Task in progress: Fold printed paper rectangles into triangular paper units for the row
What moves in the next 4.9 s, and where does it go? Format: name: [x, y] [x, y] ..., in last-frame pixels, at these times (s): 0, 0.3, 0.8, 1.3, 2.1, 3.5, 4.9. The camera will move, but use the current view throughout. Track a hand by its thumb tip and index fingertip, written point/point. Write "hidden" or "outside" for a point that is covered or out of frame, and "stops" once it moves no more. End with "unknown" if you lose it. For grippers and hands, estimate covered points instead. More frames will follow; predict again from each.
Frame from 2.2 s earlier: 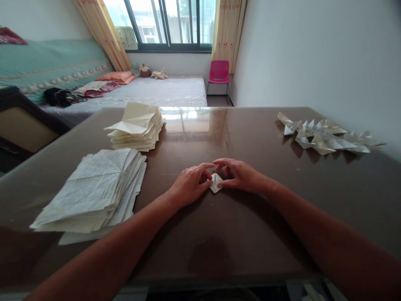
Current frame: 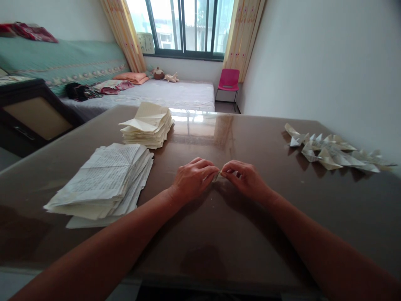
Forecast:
cream printed paper boat: [219, 175] [217, 173] [217, 166] [220, 169] [216, 173] [221, 176] [221, 172]
left hand: [216, 174]/[220, 173] [213, 171]/[216, 171] [203, 160]/[202, 162] [207, 167]/[207, 169] [204, 170]/[206, 171] [220, 175]/[218, 173] [220, 174]/[221, 174]
right hand: [225, 173]/[223, 176] [226, 173]/[224, 175] [233, 168]/[237, 169] [233, 174]/[225, 161] [225, 178]/[227, 179] [228, 168]/[227, 167] [223, 175]/[225, 174]

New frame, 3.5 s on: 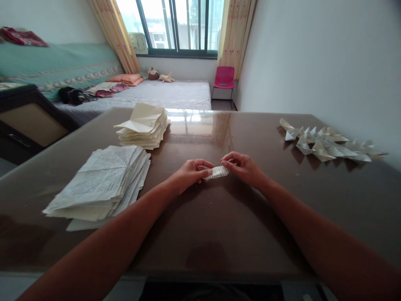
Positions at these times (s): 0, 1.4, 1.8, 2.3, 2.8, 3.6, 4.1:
left hand: [216, 172]/[214, 170] [216, 170]/[218, 170] [215, 170]/[218, 168] [215, 168]/[216, 170] [210, 170]/[208, 162] [210, 176]/[212, 175] [205, 170]/[214, 161]
right hand: [223, 165]/[223, 164] [219, 171]/[221, 171] [223, 168]/[222, 169] [219, 170]/[221, 171] [227, 169]/[222, 160] [225, 176]/[224, 175] [225, 169]/[227, 165]

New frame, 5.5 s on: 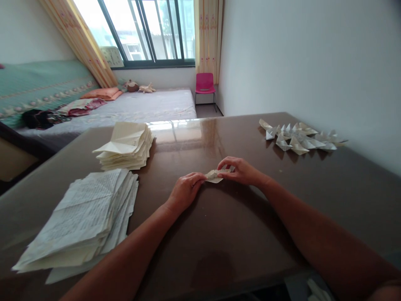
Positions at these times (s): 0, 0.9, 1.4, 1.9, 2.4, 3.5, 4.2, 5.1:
cream printed paper boat: [214, 176] [210, 177] [281, 109] [269, 122] hidden [264, 125] stops
white printed paper sheet: [80, 212] [80, 212] [80, 212] [80, 212] [80, 212] [80, 212] [58, 226] [212, 167]
left hand: [203, 180]/[208, 180] [202, 180]/[205, 177] [199, 177]/[201, 169] [200, 179]/[202, 175] [201, 177]/[204, 177] [201, 180]/[208, 178] [116, 192]/[103, 188] [193, 175]/[198, 175]
right hand: [219, 178]/[219, 172] [214, 180]/[214, 179] [282, 113]/[282, 116] [269, 121]/[277, 122] unknown

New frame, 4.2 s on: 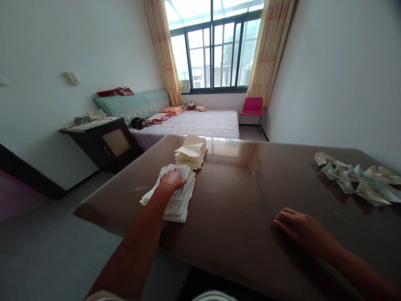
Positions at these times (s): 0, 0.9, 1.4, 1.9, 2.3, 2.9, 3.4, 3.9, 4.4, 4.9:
white printed paper sheet: [164, 186] [252, 187] [243, 181] [243, 183] [244, 185] [243, 185] [246, 185] [247, 184] [248, 183] [244, 184]
left hand: [185, 179]/[177, 174] [237, 184]/[240, 186] [238, 183]/[238, 184] [236, 178]/[234, 168] [237, 179]/[239, 177] [237, 178]/[238, 177] [239, 181]/[241, 179] [245, 190]/[249, 184] [245, 190]/[248, 185] [238, 187]/[241, 183]
right hand: [277, 223]/[280, 228] [271, 173]/[268, 169] [269, 189]/[260, 179] [260, 177]/[260, 178] [261, 180]/[257, 179] [260, 179]/[257, 177] [261, 181]/[257, 178] [261, 181]/[258, 179] [253, 187]/[247, 184] [261, 187]/[257, 188]

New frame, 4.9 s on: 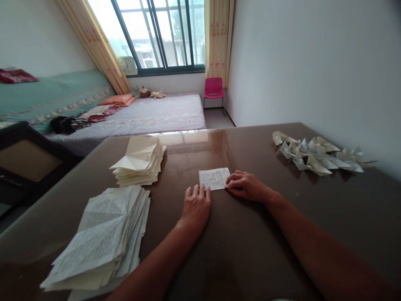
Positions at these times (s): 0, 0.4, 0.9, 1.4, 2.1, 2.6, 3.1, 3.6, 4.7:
right hand: [230, 190]/[227, 191] [234, 186]/[227, 185] [223, 196]/[223, 196] [226, 192]/[223, 191] [228, 185]/[226, 188] [223, 177]/[226, 181] [222, 178]/[225, 177] [223, 179]/[224, 172] [216, 213]/[213, 183]

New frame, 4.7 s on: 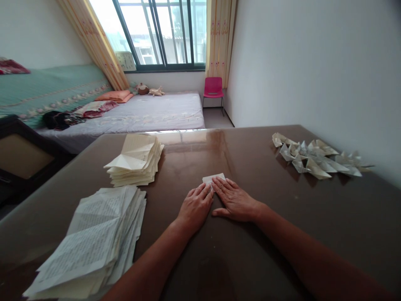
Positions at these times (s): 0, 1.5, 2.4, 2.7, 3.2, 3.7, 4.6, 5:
left hand: [212, 200]/[215, 191] [211, 199]/[212, 195] [212, 198]/[216, 194] [213, 197]/[217, 191] [210, 201]/[217, 197] [210, 203]/[214, 202] [210, 202]/[216, 194] [211, 203]/[217, 198]
right hand: [214, 216]/[211, 184] [221, 189]/[219, 174] [218, 193]/[212, 186] [225, 186]/[223, 188] [226, 192]/[221, 190] [220, 187]/[222, 188] stops

